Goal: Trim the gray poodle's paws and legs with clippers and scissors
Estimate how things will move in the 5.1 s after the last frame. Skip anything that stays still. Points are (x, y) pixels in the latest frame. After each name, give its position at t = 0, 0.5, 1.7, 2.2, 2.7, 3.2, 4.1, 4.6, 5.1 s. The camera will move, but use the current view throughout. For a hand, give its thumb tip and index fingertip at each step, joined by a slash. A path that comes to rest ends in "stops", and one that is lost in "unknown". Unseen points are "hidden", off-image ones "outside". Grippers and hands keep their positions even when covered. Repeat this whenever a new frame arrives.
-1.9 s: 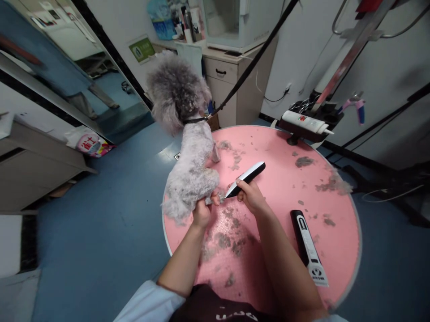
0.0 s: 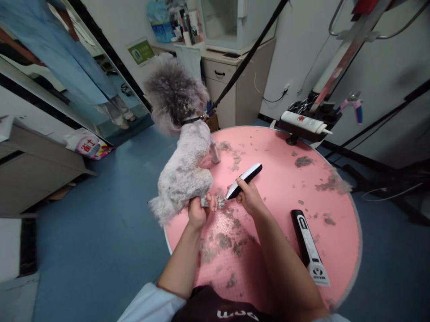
white and black paw trimmer: (244, 182) (242, 182) (250, 182) (243, 186) (246, 188) (249, 181) (240, 185) (254, 194) (252, 218)
gray poodle: (187, 157) (187, 157) (185, 157) (188, 159) (187, 164) (182, 172) (183, 175) (180, 182) (179, 184)
left hand: (202, 192)/(209, 202) (202, 191)/(210, 200) (201, 193)/(207, 200) (205, 194)/(210, 203) (210, 200)/(213, 210) (206, 201)/(212, 207) (194, 190)/(205, 199) (193, 204)/(203, 211) (192, 208)/(190, 217)
right hand: (236, 178)/(237, 184) (231, 182)/(232, 182) (239, 187)/(242, 179) (232, 193)/(235, 184) (240, 193)/(239, 185) (239, 180)/(240, 186) (223, 188)/(229, 191) (242, 193)/(244, 192) (240, 218)/(239, 216)

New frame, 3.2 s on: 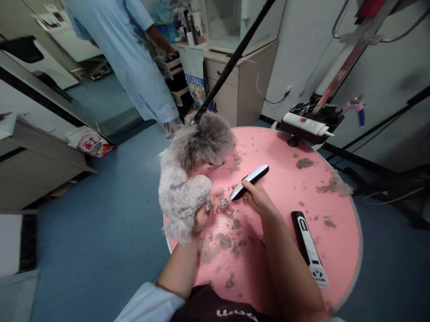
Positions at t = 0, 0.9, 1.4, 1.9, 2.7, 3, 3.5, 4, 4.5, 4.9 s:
white and black paw trimmer: (250, 182) (241, 186) (255, 195) (252, 219) (245, 234) (246, 235) (242, 233) (237, 248) (249, 241) (244, 236)
gray poodle: (184, 172) (185, 174) (181, 182) (181, 184) stops
left hand: (208, 200)/(213, 207) (195, 190)/(206, 198) (194, 204)/(204, 211) (192, 207)/(191, 216) (192, 210)/(191, 221) (191, 212)/(190, 221) (189, 210)/(189, 220) (194, 208)/(192, 221) stops
right hand: (240, 181)/(241, 187) (224, 188)/(230, 191) (243, 194)/(245, 192) (240, 219)/(239, 217) (238, 227)/(234, 229) (238, 229)/(232, 229) (238, 229)/(232, 229) (222, 247)/(230, 231) (232, 238)/(240, 229) (227, 235)/(235, 226)

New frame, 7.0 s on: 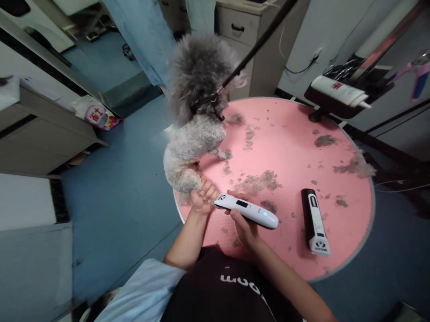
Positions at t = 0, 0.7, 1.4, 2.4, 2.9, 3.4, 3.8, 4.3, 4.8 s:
white and black paw trimmer: (247, 209) (248, 235) (236, 244) (272, 222) (269, 193) (265, 196) (257, 216) (270, 205) (269, 208)
left hand: (205, 182)/(202, 187) (208, 185)/(201, 192) (210, 185)/(202, 192) (221, 181)/(217, 190) (217, 178)/(215, 196) (220, 184)/(217, 198) (218, 182)/(218, 197) (217, 180)/(216, 196) (215, 178)/(215, 195)
right hand: (235, 209)/(240, 198) (228, 228)/(237, 217) (222, 240)/(227, 226) (250, 220)/(257, 205) (257, 190)/(256, 188) (250, 194)/(249, 190) (238, 210)/(251, 198) (251, 200)/(260, 191) (249, 208)/(255, 196)

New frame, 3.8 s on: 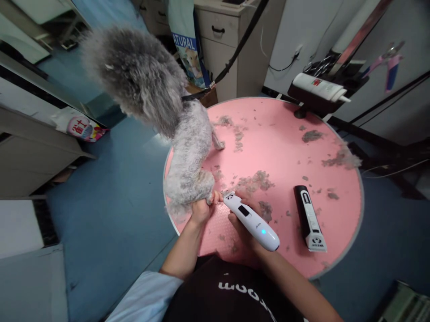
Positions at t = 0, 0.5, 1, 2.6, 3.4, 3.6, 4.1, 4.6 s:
white and black paw trimmer: (251, 220) (262, 207) (261, 211) (247, 187) (253, 212) (251, 206) (258, 205) (247, 204)
gray poodle: (187, 140) (186, 140) (183, 140) (184, 140) (174, 140) (172, 144) (179, 166) (184, 169)
left hand: (208, 189)/(210, 204) (207, 186)/(208, 203) (206, 184)/(206, 202) (204, 194)/(204, 208) (203, 196)/(205, 210) (205, 196)/(205, 209) (197, 195)/(194, 208) (194, 194)/(194, 211)
right hand: (232, 215)/(243, 202) (244, 204)/(252, 193) (241, 213)/(247, 200) (241, 181)/(242, 192) (233, 210)/(238, 194) (236, 206)/(242, 190) (241, 210)/(247, 198) (238, 209)/(240, 198)

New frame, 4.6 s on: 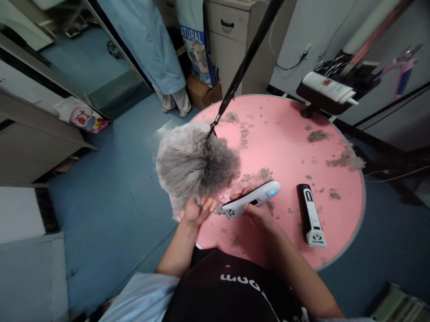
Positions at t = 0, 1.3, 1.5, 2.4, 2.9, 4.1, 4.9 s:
white and black paw trimmer: (251, 199) (260, 231) (255, 227) outside outside (311, 319) (291, 286)
gray poodle: (191, 163) (194, 170) (196, 174) (211, 199) (220, 196) (205, 165) (208, 155)
left hand: (200, 188)/(199, 204) (203, 192)/(203, 194) unknown
right hand: (243, 203)/(245, 193) (239, 241)/(241, 226) (244, 235)/(245, 221) (288, 300)/(320, 307) outside (278, 287)/(323, 302) (275, 263)/(296, 281)

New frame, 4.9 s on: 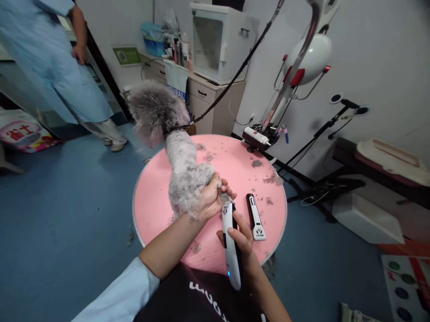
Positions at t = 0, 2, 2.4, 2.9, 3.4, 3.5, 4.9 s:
white and black paw trimmer: (231, 243) (263, 244) (255, 250) (253, 249) (252, 248) (246, 250) (232, 248)
left hand: (217, 173)/(223, 182) (212, 170)/(221, 182) (212, 171)/(216, 181) (212, 170)/(216, 180) (211, 170)/(216, 180) stops
right hand: (224, 235)/(232, 232) (244, 240)/(252, 227) (240, 240)/(249, 231) (237, 240)/(246, 230) (236, 240)/(245, 229) (232, 241)/(243, 229) (226, 233)/(218, 226)

